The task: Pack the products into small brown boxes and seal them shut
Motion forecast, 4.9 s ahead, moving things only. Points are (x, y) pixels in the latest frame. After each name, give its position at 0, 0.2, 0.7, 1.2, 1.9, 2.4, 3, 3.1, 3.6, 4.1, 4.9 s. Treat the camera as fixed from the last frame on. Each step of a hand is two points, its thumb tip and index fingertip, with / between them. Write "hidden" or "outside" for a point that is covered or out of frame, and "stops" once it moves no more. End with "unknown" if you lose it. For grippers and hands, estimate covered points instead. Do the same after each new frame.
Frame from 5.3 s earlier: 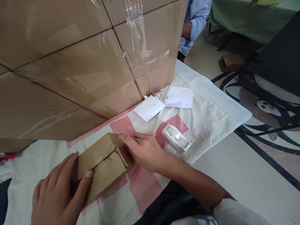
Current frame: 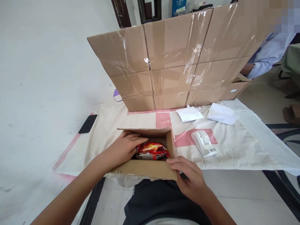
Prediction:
small brown cardboard box: (146, 155) (145, 153) (143, 152) (146, 150) (143, 143) (139, 146) stops
red snack packet: (152, 151) (151, 150) (145, 149) (145, 149) (145, 149) (145, 149) (145, 149) (145, 149) (145, 149) (145, 149) hidden
strip of clear tape: hidden hidden hidden hidden hidden hidden hidden (214, 155) (215, 157) (212, 157) (213, 168)
left hand: (136, 146)/(146, 142) (135, 150)/(141, 146) (112, 141)/(117, 148) (117, 142)/(128, 135) (140, 157)/(140, 138) (213, 176)/(216, 150) (209, 157)/(207, 131) (208, 156)/(207, 132) (208, 154)/(207, 132) (208, 156)/(207, 132) (213, 162)/(215, 159)
right hand: (176, 170)/(169, 169) (181, 170)/(173, 169) (163, 154)/(169, 157) (170, 147)/(156, 145) (177, 137)/(178, 126) (211, 141)/(210, 148) (213, 150)/(231, 163) (213, 154)/(230, 169) (208, 154)/(222, 167) (208, 156)/(219, 166) (212, 173)/(214, 181)

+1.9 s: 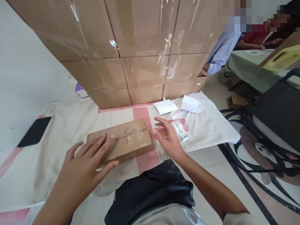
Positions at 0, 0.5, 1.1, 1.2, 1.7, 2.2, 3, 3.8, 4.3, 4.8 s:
small brown cardboard box: (121, 142) (116, 147) (116, 147) (116, 147) (116, 147) (116, 147) (116, 147) (116, 147) (123, 135) (126, 137)
strip of clear tape: hidden hidden hidden (187, 139) (187, 141) (186, 142) (188, 152) (151, 160) (137, 146) (144, 126)
left hand: (116, 159)/(114, 137) (188, 158)/(189, 136) (184, 142)/(181, 120) (183, 142)/(181, 121) (183, 141)/(181, 121) (183, 142)/(181, 121) (188, 147)/(188, 144) (145, 159)/(147, 159) (133, 145)/(134, 140) (142, 127)/(138, 126)
right hand: (155, 130)/(156, 118) (185, 129)/(184, 135) (187, 136)/(200, 145) (187, 140)/(199, 149) (183, 140)/(193, 149) (183, 142)/(192, 149) (187, 156)/(189, 163) (154, 153)/(158, 154) (140, 129)/(134, 113) (143, 127)/(139, 112)

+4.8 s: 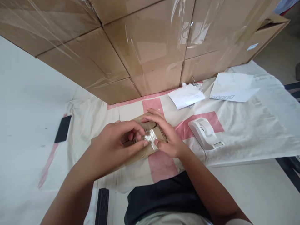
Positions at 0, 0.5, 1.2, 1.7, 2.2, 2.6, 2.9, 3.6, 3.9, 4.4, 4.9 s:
small brown cardboard box: (134, 142) (132, 145) (129, 145) (122, 149) (120, 137) (120, 137) (120, 137) (120, 137) (120, 137) (124, 131) (117, 151)
white label sheet: (233, 88) (233, 88) (233, 88) (233, 88) (234, 88) (253, 105) (256, 110) (231, 94) (230, 92) (219, 99) (219, 99)
strip of clear tape: (151, 139) (153, 139) (151, 135) (141, 126) stops
small white sticker: hidden hidden hidden hidden hidden hidden hidden hidden (225, 112) (178, 134) (155, 146)
left hand: (147, 142)/(142, 139) (152, 137)/(150, 129) (148, 124)/(145, 123) (157, 159)/(160, 142) (222, 133)/(235, 130) (227, 114)/(231, 102) (213, 108)/(222, 103) (210, 101)/(207, 108) (218, 111)/(209, 112) (138, 148)/(126, 118) (111, 168)/(106, 140)
right hand: (150, 140)/(142, 119) (151, 141)/(146, 118) (152, 142)/(146, 114) (242, 127)/(241, 118) (242, 87)/(256, 63) (234, 113)/(261, 73) (237, 112)/(276, 71) (244, 78)/(254, 74) (238, 94)/(224, 115) (182, 135)/(179, 140) (156, 146)/(155, 149)

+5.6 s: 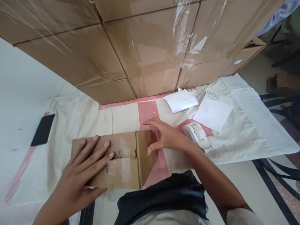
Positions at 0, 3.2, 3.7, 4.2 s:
small brown cardboard box: (115, 160) (251, 74) stops
small brown cardboard box: hidden outside (110, 145) outside
purple tissue pack: hidden hidden outside (56, 194)
small white sticker: (149, 152) hidden (259, 93) (259, 93)
right hand: (143, 155)/(142, 130) outside (140, 151)/(136, 154) unknown

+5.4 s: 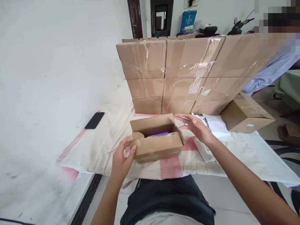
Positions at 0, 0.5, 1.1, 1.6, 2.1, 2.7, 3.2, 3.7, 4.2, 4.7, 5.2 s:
small brown cardboard box: (157, 139) (154, 139) (154, 140) (148, 146) stops
strip of clear tape: hidden hidden hidden hidden (220, 155) (221, 165) (220, 162) (217, 163) (216, 161) (217, 163) (217, 168)
left hand: (135, 147)/(131, 135) (142, 152)/(143, 140) (143, 141)/(142, 131) (220, 166)/(221, 144) (216, 159)/(216, 138) (215, 158)/(215, 139) (215, 157)/(214, 140) (215, 159)/(215, 140) (208, 159)/(215, 141) (207, 161)/(214, 140) (210, 150)/(216, 148)
right hand: (188, 120)/(176, 119) (186, 138)/(173, 123) (175, 138)/(180, 122) (218, 150)/(216, 155) (215, 149)/(229, 160) (218, 165)/(231, 180) (219, 163)/(235, 180) (213, 159)/(228, 176) (211, 158)/(228, 175) (212, 166)/(230, 179) (222, 172)/(231, 190)

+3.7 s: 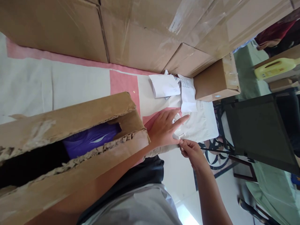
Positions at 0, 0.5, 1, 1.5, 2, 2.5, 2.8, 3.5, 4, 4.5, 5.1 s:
small brown cardboard box: (75, 153) (75, 153) (75, 153) (75, 153) (75, 153) (70, 139) (88, 130) (80, 137) (76, 140) (82, 136) (83, 134)
strip of clear tape: (181, 141) (181, 139) (180, 139) (187, 162) (145, 173) outside (90, 192) (119, 134) (125, 133) (123, 135) (116, 135)
left hand: (181, 138)/(187, 117) (173, 137)/(187, 118) (171, 138)/(186, 117) (184, 139)/(191, 134) (140, 175)/(139, 179) outside (73, 183)/(66, 186) (119, 128)/(100, 129) (121, 134)/(99, 119) (123, 128)/(109, 117) (115, 121)/(93, 83)
right hand: (179, 140)/(187, 151) (178, 139)/(187, 150) (175, 144)/(188, 153) (196, 176)/(195, 183) (139, 172)/(148, 176) (139, 159)/(142, 133) (128, 126)/(103, 110) (129, 127)/(117, 100) (131, 126)/(120, 99) stops

